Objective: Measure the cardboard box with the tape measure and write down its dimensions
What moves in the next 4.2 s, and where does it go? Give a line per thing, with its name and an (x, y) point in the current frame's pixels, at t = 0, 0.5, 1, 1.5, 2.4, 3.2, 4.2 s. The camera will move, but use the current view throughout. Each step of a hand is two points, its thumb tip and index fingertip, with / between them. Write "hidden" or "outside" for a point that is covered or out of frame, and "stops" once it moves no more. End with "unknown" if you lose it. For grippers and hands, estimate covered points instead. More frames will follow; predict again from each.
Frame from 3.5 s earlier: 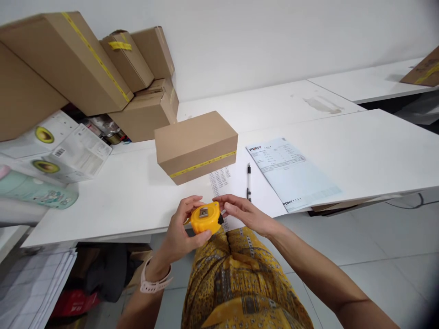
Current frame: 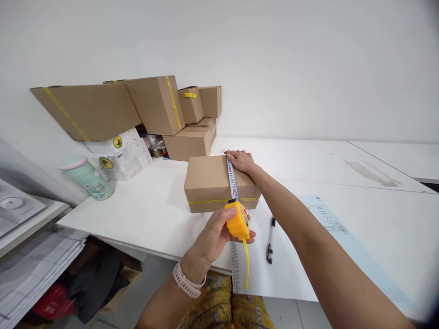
yellow tape measure: (237, 220) (238, 218) (238, 220) (183, 218) (234, 238) (224, 249) (228, 271)
cardboard box with yellow tape stripe: (222, 183) (222, 183) (222, 183) (222, 183) (227, 174) (226, 173) (222, 189)
left hand: (237, 207)/(246, 212) (236, 205)/(245, 208) (238, 207)/(246, 209) (189, 216)/(182, 206) (236, 245)/(236, 225) (222, 250)/(228, 232) (232, 297)/(227, 251)
right hand: (228, 154)/(225, 154) (228, 157)/(223, 154) (229, 157)/(223, 154) (267, 165)/(260, 165) (253, 145)/(250, 152) (241, 151)/(227, 147) (239, 175)/(242, 161)

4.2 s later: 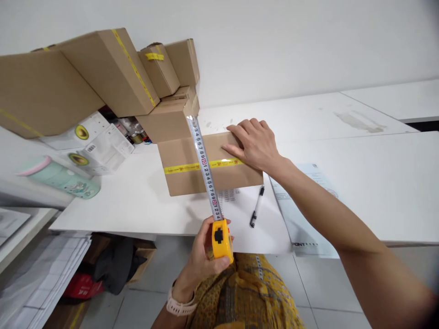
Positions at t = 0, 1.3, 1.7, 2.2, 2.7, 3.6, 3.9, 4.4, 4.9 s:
yellow tape measure: (222, 241) (188, 225) (181, 150) (182, 148) (204, 128) stops
cardboard box with yellow tape stripe: (209, 164) (208, 172) (210, 165) (217, 162) (228, 143) (222, 144) stops
black and clear pen: (257, 207) (257, 207) (256, 202) (255, 198) (266, 195) (274, 209) (282, 205) (252, 181) (256, 176)
white sheet with columns of numbers: (252, 217) (252, 217) (252, 217) (252, 217) (252, 217) (250, 202) (250, 202) (249, 204) (249, 207)
left hand: (230, 259)/(222, 222) (205, 245)/(171, 213) (188, 157)/(186, 139) (200, 176)/(191, 153) (219, 157)/(216, 139) (257, 243)/(244, 213) (252, 242)/(246, 213) (230, 230)/(241, 214) (229, 227)/(240, 210)
right hand: (223, 145)/(226, 130) (248, 192)/(260, 171) (229, 183)/(245, 161) (250, 197)/(251, 186) (266, 206)/(257, 194) (276, 206)/(260, 197) (278, 211)/(270, 202) (243, 179)/(239, 179) (238, 184)/(243, 185)

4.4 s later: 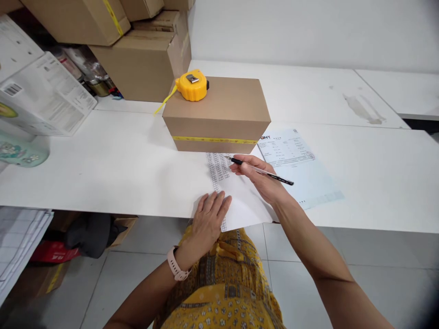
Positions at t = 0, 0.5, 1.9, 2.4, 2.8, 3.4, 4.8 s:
black and clear pen: (261, 171) (261, 164) (261, 163) (262, 161) stops
right hand: (242, 162)/(234, 161) (232, 166)/(236, 167) (232, 166)/(240, 170) (234, 165)/(242, 169) (233, 166)/(242, 169) (233, 166)/(242, 169) (237, 165)/(243, 167)

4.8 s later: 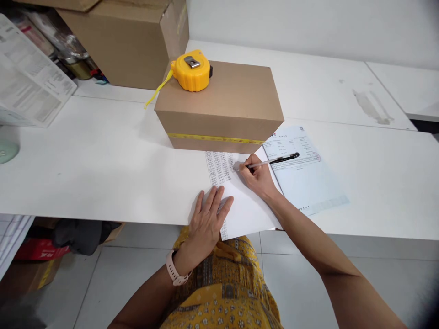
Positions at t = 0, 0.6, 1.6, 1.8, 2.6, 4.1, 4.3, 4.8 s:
yellow tape measure: (192, 70) (192, 70) (192, 70) (192, 70) (245, 177) (136, 67) (136, 67) (126, 63)
black and clear pen: (270, 162) (270, 160) (268, 183) (260, 183) stops
left hand: (219, 215)/(231, 198) (218, 214)/(231, 198) (221, 220)/(230, 201) (215, 194)/(220, 167) (262, 195)/(254, 150) (140, 57)/(141, 49) (140, 56)/(146, 52) (138, 70)/(144, 57)
right hand: (240, 167)/(247, 170) (240, 167)/(247, 170) (280, 171)/(265, 159) (281, 171)/(269, 153) (287, 167)/(266, 172) (267, 84)/(264, 97) (267, 84)/(261, 98) (274, 69)/(283, 82)

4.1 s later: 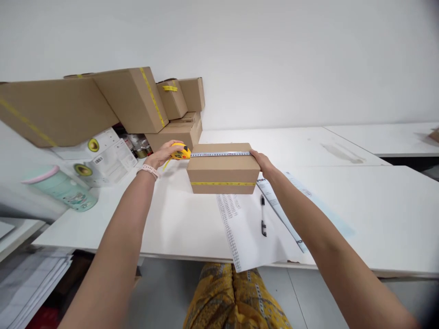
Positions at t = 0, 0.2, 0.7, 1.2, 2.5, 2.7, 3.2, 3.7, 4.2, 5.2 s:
yellow tape measure: (180, 152) (180, 151) (178, 152) (234, 221) (185, 189) (179, 173) (234, 255) (238, 270) (227, 268) (229, 270)
left hand: (184, 148)/(183, 144) (184, 148)/(185, 145) (184, 154)/(185, 148) (236, 205)/(235, 207) (186, 180)/(184, 178) (178, 166)/(178, 163) (240, 247)/(241, 235) (244, 262)/(244, 247) (231, 267)/(232, 247) (233, 270)/(234, 251)
right hand: (249, 151)/(250, 157) (249, 151)/(249, 158) (251, 144)/(257, 150) (221, 138)/(226, 140) (254, 152)/(251, 150) (246, 140)/(251, 141) (248, 142)/(241, 143) (242, 143)/(227, 139) (241, 144)/(228, 142) (236, 145)/(228, 143)

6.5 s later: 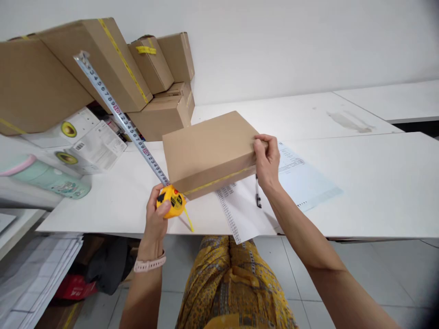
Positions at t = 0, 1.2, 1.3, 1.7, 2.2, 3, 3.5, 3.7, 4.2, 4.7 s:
yellow tape measure: (171, 202) (199, 207) (194, 188) (193, 156) (214, 139) (227, 132) stops
cardboard box with yellow tape stripe: (211, 154) (214, 149) (214, 149) (212, 154) (234, 142) (247, 139) stops
black and clear pen: (258, 194) (258, 194) (258, 194) (258, 194) (263, 195) (277, 201) (251, 200) (253, 201) (268, 177) (264, 172)
left hand: (172, 200)/(167, 186) (208, 220)/(182, 178) (206, 201)/(176, 156) (200, 160)/(197, 145) (219, 144)/(219, 134) (238, 211)/(242, 177) (240, 211)/(243, 175) (240, 211)/(243, 175) (241, 210)/(243, 174) (241, 210)/(244, 182)
right hand: (258, 142)/(254, 139) (243, 195)/(233, 182) (256, 177)/(250, 172) (251, 186)/(253, 179) (262, 196)/(257, 189) (280, 204)/(274, 190) (269, 203)/(256, 200) (267, 203)/(258, 207) (263, 180)/(266, 182) (250, 178)/(255, 181)

